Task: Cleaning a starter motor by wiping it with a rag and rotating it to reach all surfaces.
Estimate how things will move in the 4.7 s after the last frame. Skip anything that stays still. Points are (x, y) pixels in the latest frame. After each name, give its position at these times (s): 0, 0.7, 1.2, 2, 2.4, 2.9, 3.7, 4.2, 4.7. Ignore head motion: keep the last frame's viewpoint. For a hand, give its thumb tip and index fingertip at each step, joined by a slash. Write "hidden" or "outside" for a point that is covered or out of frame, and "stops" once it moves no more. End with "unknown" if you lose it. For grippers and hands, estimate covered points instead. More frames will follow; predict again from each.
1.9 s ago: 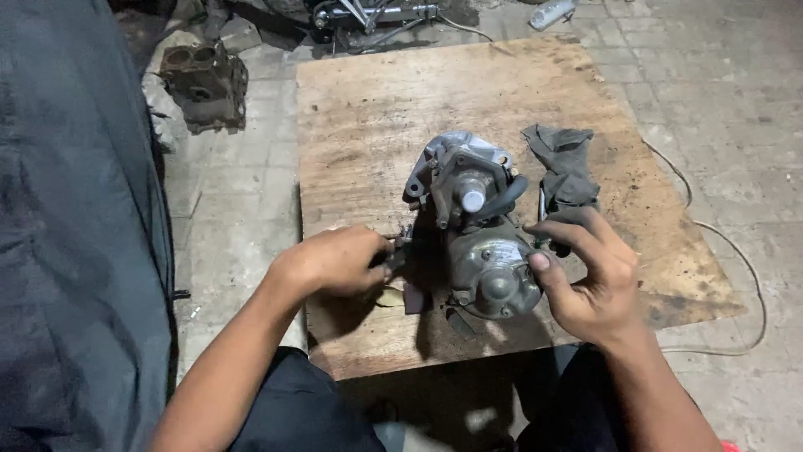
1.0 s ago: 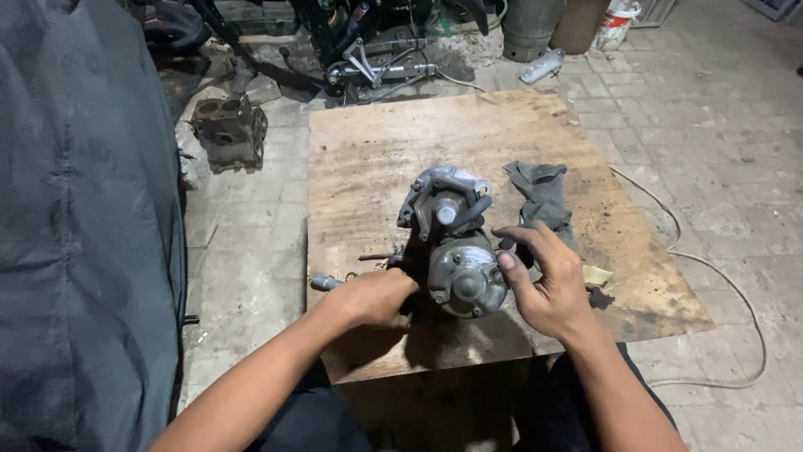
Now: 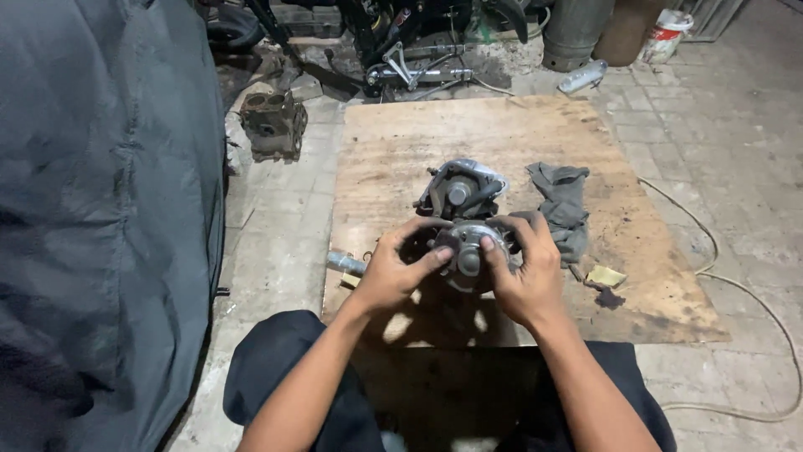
small dark purple scouring pad: (424, 244) (437, 250) (442, 240) (431, 245) (447, 229) (450, 233) (433, 254) (427, 262) (434, 265)
left hand: (455, 249)/(453, 222) (453, 251)/(453, 233) (456, 242)/(446, 232) (442, 240)/(440, 241) (450, 228)/(445, 232) (452, 224)/(437, 229) (437, 245)/(436, 233) (447, 259)/(428, 255) (451, 266)/(440, 269)
right hand: (488, 237)/(494, 224) (492, 242)/(491, 226) (493, 242)/(489, 233) (494, 244)/(491, 236) (495, 244)/(491, 229) (494, 244)/(491, 229) (493, 244)/(489, 230) (490, 247)/(488, 232) (502, 246)/(492, 230)

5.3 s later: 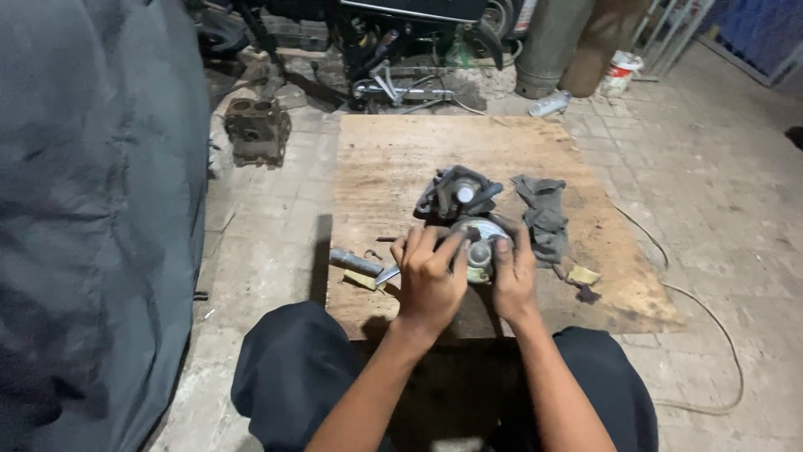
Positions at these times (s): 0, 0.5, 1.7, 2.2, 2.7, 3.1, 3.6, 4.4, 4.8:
metal starter motor: (469, 220) (463, 219) (466, 218) (463, 215) (469, 207) (465, 202) (465, 189) (453, 181) (451, 181)
small dark purple scouring pad: (462, 236) (464, 227) (467, 228) (426, 253) (451, 224) (430, 232) (438, 215) (450, 210) (462, 206)
left hand: (466, 245)/(466, 238) (468, 236)/(469, 229) (474, 229)/(467, 220) (432, 257)/(429, 247) (462, 239)/(459, 229) (437, 236)/(437, 225) (448, 217)/(444, 210) (445, 215)/(454, 192) (451, 210)/(459, 193)
right hand: (503, 240)/(494, 223) (501, 235)/(493, 224) (507, 266)/(516, 225) (483, 265)/(483, 220) (495, 234)/(496, 219) (498, 219)/(495, 212) (508, 210)/(509, 206) (461, 212)/(465, 206) (466, 218)/(474, 204)

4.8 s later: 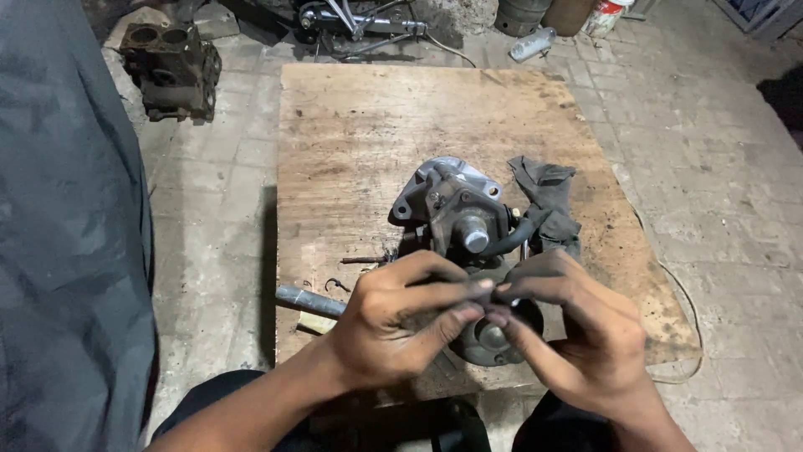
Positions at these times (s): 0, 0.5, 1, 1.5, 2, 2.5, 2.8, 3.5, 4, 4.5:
small dark purple scouring pad: (491, 303) (486, 310) (505, 299) (525, 287) (545, 275) (517, 313) (501, 311) (490, 306) (501, 321) (488, 306)
left hand: (473, 313)/(488, 284) (474, 343)/(477, 282) (467, 326)/(480, 284) (465, 323)/(483, 286) (474, 332)/(472, 275) (484, 335)/(492, 287) (481, 314)/(475, 295) (472, 293)/(487, 282) (484, 298)/(487, 302) (478, 286)/(479, 288)
right hand: (494, 317)/(508, 295) (484, 316)/(494, 302) (468, 322)/(482, 298) (474, 315)/(480, 288) (547, 273)/(553, 271) (519, 316)/(521, 311) (502, 323)/(513, 299) (505, 329)/(507, 307) (526, 317)/(520, 296) (526, 329)/(514, 291)

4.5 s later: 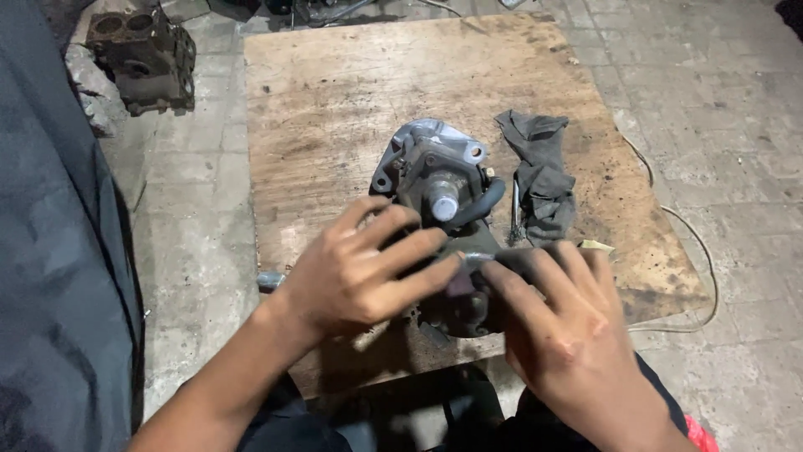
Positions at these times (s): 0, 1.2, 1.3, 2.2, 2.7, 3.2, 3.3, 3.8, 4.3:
small dark purple scouring pad: (459, 280) (431, 246) (417, 234) (464, 287) (444, 283) (443, 270) (451, 272) (454, 275) (460, 272)
left hand: (448, 260)/(449, 261) (413, 229)/(410, 217) (387, 221)/(388, 209) (429, 280)/(445, 256) (425, 253)/(435, 253) (427, 237)/(433, 241) (429, 237)/(438, 240) (431, 240)/(434, 241) (426, 239)/(431, 243)
right hand: (506, 300)/(489, 261) (491, 272)/(477, 249) (513, 263)/(492, 239) (485, 291)/(481, 273) (461, 302)/(467, 278) (452, 298)/(458, 287) (458, 299)/(468, 283) (460, 297)/(475, 298) (461, 300)/(480, 286)

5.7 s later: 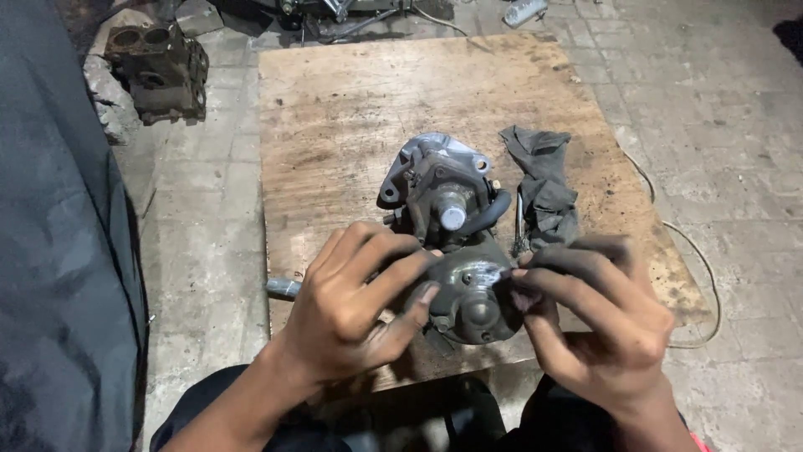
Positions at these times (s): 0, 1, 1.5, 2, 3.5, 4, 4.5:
small dark purple scouring pad: (526, 295) (471, 308) hidden hidden hidden hidden hidden
left hand: (436, 287)/(428, 261) (441, 299)/(436, 262) (441, 298)/(438, 264) (442, 303)/(440, 267) (446, 331)/(458, 297) unknown
right hand: (529, 302)/(525, 275) (467, 315)/(468, 308) (461, 325)/(460, 308) (442, 365)/(455, 348) (471, 341)/(464, 313) (472, 348)/(452, 319) (481, 341)/(500, 335)

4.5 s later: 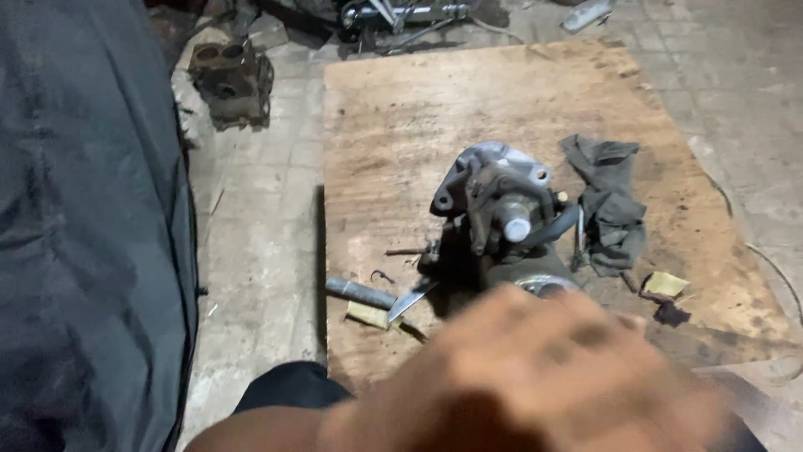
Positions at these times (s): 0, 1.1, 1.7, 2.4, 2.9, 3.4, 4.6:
metal starter motor: (508, 245) (518, 260) (522, 253) (533, 247) (533, 252) (524, 246) (536, 260)
small dark purple scouring pad: hidden hidden hidden (514, 312) (454, 305) (484, 307) hidden
left hand: outside/(675, 364) (539, 325)/(498, 296) (539, 321)/(518, 273) (548, 315)/(543, 295) (478, 314)/(482, 306) (491, 314)/(486, 286) (550, 335)/(557, 312)
right hand: (544, 354)/(563, 350) (572, 278)/(546, 258) (584, 287)/(539, 272) (613, 280)/(543, 272) (602, 281)/(543, 270) (598, 285)/(539, 267) (590, 303)/(541, 268)

